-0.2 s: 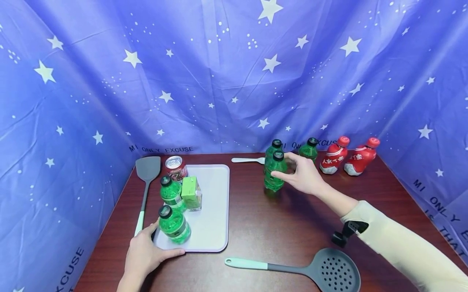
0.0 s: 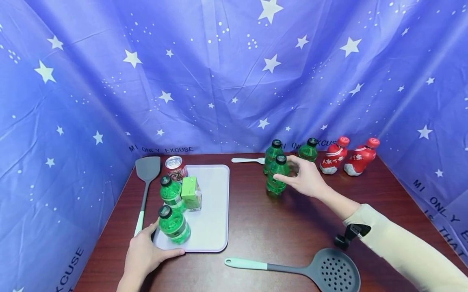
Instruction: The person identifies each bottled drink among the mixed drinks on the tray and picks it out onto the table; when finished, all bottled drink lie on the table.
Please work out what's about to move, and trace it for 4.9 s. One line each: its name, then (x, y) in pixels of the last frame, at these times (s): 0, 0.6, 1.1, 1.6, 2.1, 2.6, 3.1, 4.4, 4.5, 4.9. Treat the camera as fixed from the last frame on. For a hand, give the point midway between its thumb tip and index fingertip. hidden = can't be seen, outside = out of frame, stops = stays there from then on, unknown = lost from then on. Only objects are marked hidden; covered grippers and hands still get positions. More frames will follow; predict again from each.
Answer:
right hand: (282, 169) (282, 176) (281, 176) (280, 175) (275, 150) (239, 146) (200, 167) (172, 215) (171, 217) (169, 225)

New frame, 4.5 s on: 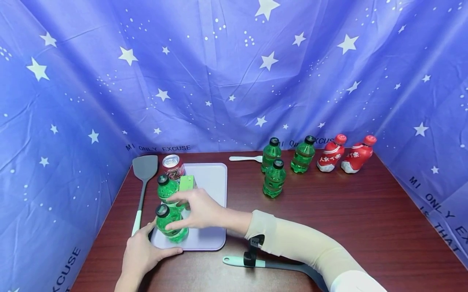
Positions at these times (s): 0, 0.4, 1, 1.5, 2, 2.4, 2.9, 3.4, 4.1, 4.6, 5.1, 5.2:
green plastic bottle with black cap: (172, 224) (172, 224) (180, 213) (212, 188) (253, 166) (286, 159) (311, 160) (319, 168) (316, 177) stops
right hand: (168, 216) (166, 224) (176, 215) (207, 187) (252, 165) (286, 156) (315, 159) (324, 169) (321, 172) (317, 175) (315, 167) (311, 159)

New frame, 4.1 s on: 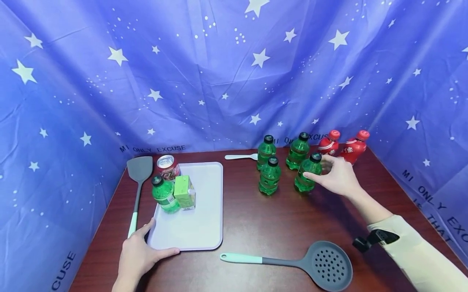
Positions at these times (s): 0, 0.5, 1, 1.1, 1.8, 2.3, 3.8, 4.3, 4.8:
right hand: (315, 168) (311, 171) (309, 164) (305, 155) (264, 134) (219, 135) (158, 184) (155, 191) (156, 194)

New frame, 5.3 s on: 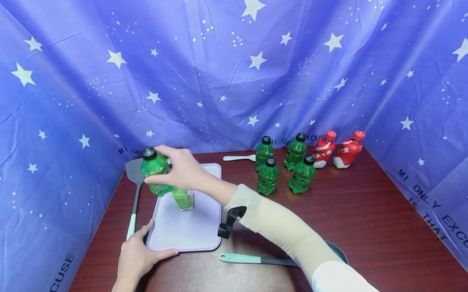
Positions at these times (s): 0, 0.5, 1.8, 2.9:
green plastic bottle with black cap: (156, 172) (200, 145) (310, 124) (342, 152)
right hand: (149, 168) (192, 139) (314, 112) (351, 144)

